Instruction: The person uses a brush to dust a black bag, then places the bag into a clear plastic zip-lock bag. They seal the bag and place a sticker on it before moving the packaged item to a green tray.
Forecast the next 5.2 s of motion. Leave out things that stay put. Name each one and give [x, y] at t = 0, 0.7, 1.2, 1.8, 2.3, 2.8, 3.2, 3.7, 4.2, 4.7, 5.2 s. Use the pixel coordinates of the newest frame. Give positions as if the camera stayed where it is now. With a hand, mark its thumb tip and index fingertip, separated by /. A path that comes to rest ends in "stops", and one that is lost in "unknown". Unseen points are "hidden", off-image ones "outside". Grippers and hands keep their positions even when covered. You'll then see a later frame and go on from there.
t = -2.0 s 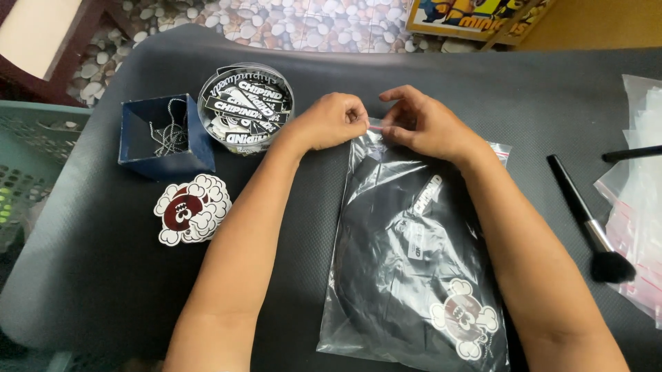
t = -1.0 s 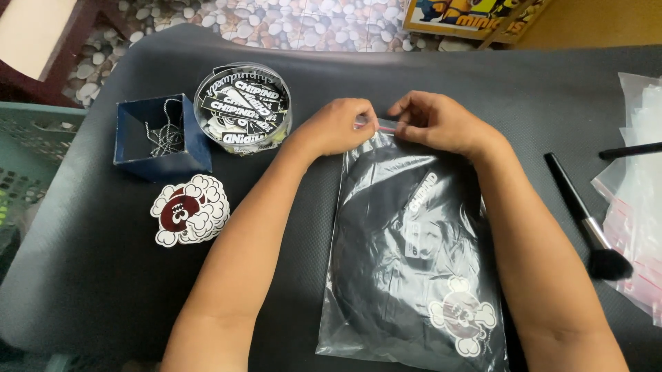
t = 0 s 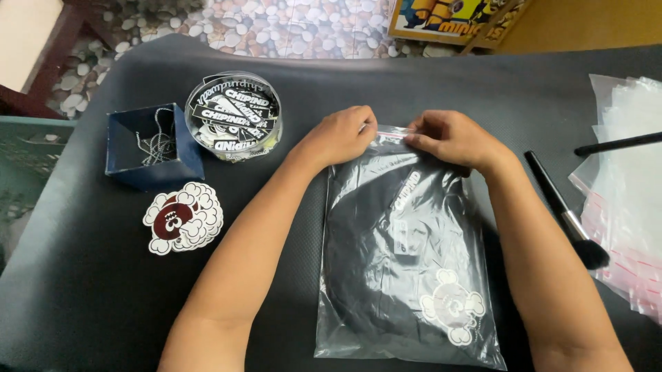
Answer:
left hand: [371, 127]/[367, 134] [376, 136]/[369, 133] [378, 134]/[370, 134] [374, 134]/[370, 132] [371, 132]/[372, 131] [370, 134]/[370, 132] [369, 134]/[365, 133] [348, 131]/[338, 134] [349, 128]/[337, 131] [345, 129]/[338, 132] [353, 131]/[339, 133]

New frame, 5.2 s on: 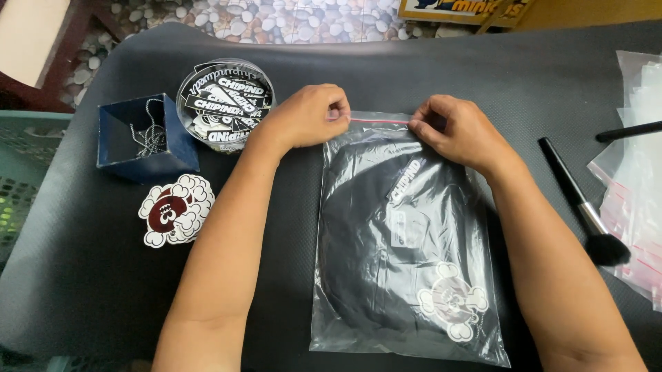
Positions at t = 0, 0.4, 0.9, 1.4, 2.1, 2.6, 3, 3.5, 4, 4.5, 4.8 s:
left hand: [350, 118]/[336, 121] [351, 117]/[336, 119] [355, 118]/[344, 121] [356, 117]/[345, 119] [364, 118]/[353, 121] [370, 120]/[356, 122] [370, 118]/[356, 124] [376, 129]/[369, 122] [372, 122]/[363, 126] [373, 127]/[368, 119] [377, 124]/[368, 125]

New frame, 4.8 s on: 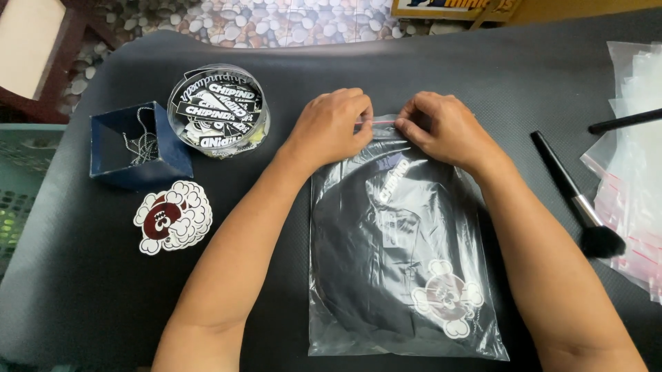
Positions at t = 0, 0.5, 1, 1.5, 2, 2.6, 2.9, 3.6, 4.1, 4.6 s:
left hand: [367, 124]/[359, 125] [368, 125]/[360, 125] [373, 124]/[365, 124] [372, 120]/[363, 126] [380, 124]/[372, 123] [367, 125]/[367, 124] [368, 121]/[377, 110] [366, 124]/[376, 110] [365, 118]/[374, 106] [362, 117]/[370, 105]
right hand: [399, 125]/[402, 123] [399, 125]/[402, 123] [398, 125]/[402, 122] [398, 124]/[402, 122] [399, 123]/[403, 122] [399, 124]/[401, 121] [407, 121]/[406, 114] [419, 125]/[423, 120] [428, 115]/[426, 112] [434, 116]/[432, 99]

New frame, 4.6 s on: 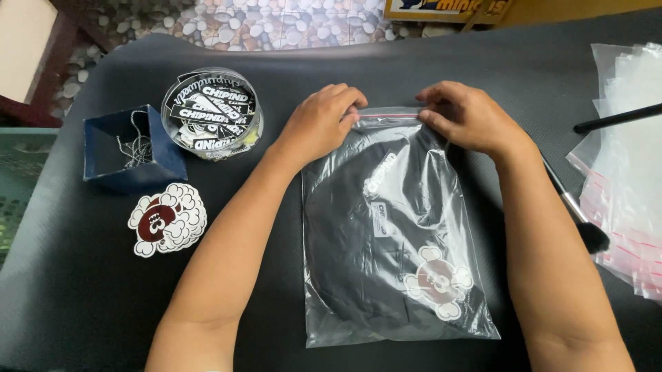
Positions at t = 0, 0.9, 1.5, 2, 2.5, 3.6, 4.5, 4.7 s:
clear zip-lock bag holding a black pouch: [387, 220] [389, 207] [387, 197] [384, 215] [380, 228] stops
black makeup brush: [562, 190] [562, 190] [567, 198] [582, 214] [371, 260] [492, 261] [495, 344] [551, 292]
left hand: [354, 119]/[361, 107] [350, 99]/[351, 88] [463, 200]/[448, 147] [442, 344]/[456, 279] outside/[418, 345] [313, 316]/[316, 320] [305, 319]/[306, 318] [319, 322]/[323, 313]
right hand: [424, 118]/[422, 102] [495, 83]/[493, 79] [527, 158]/[541, 152] [590, 142]/[602, 141] [429, 194]/[438, 192] [512, 221]/[509, 210] [557, 310]/[542, 301] [549, 271]/[549, 252]

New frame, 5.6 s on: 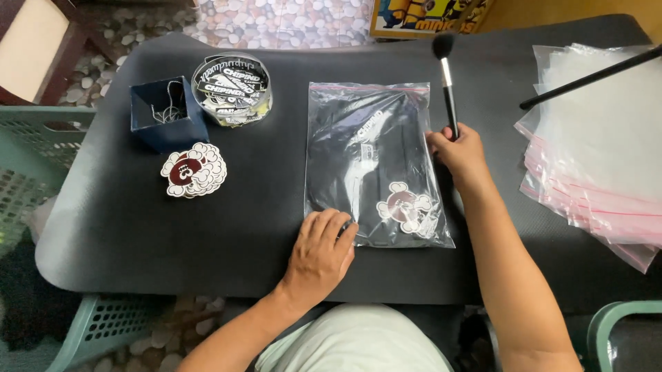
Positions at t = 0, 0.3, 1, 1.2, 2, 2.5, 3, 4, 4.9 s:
clear zip-lock bag holding a black pouch: [372, 164] [424, 142] [363, 176] [363, 175] [361, 175] [361, 174] [362, 175] [364, 174] [368, 177]
black makeup brush: [448, 89] [514, 27] [404, 101] [341, 207] [383, 141] [416, 182] [436, 246] [481, 125] [514, 156]
left hand: [350, 238]/[356, 227] [378, 245]/[376, 233] [344, 264]/[339, 241] [327, 258]/[323, 231] [312, 257]/[310, 244] [310, 255]/[305, 244] [313, 258]/[303, 238] [316, 261]/[308, 237] [329, 260]/[314, 235]
right hand: [428, 136]/[439, 140] [461, 73]/[491, 88] [419, 112]/[426, 100] [370, 217]/[360, 205] [400, 160]/[394, 147] [451, 192]/[438, 190] [477, 249]/[460, 245] [493, 149]/[495, 137] [422, 180]/[435, 163]

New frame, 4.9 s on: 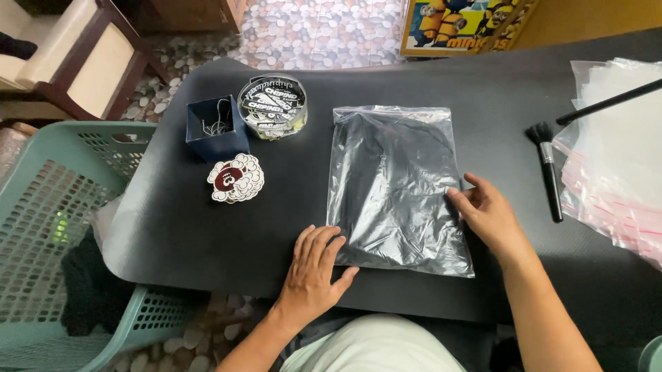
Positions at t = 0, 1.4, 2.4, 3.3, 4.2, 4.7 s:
clear zip-lock bag holding a black pouch: [396, 188] [364, 199] [371, 184] [370, 183] [374, 186] [377, 192]
black makeup brush: [547, 169] [549, 165] [419, 146] [435, 228] [548, 157] [548, 157]
left hand: [357, 266]/[344, 241] [396, 317]/[409, 306] [330, 255]/[315, 225] [303, 254]/[300, 258] [321, 180]/[305, 170] [323, 176]/[314, 170]
right hand: [450, 192]/[464, 176] [531, 179]/[558, 177] [432, 169]/[433, 151] [463, 228]/[447, 227] [500, 176]/[515, 167] [417, 181]/[422, 178]

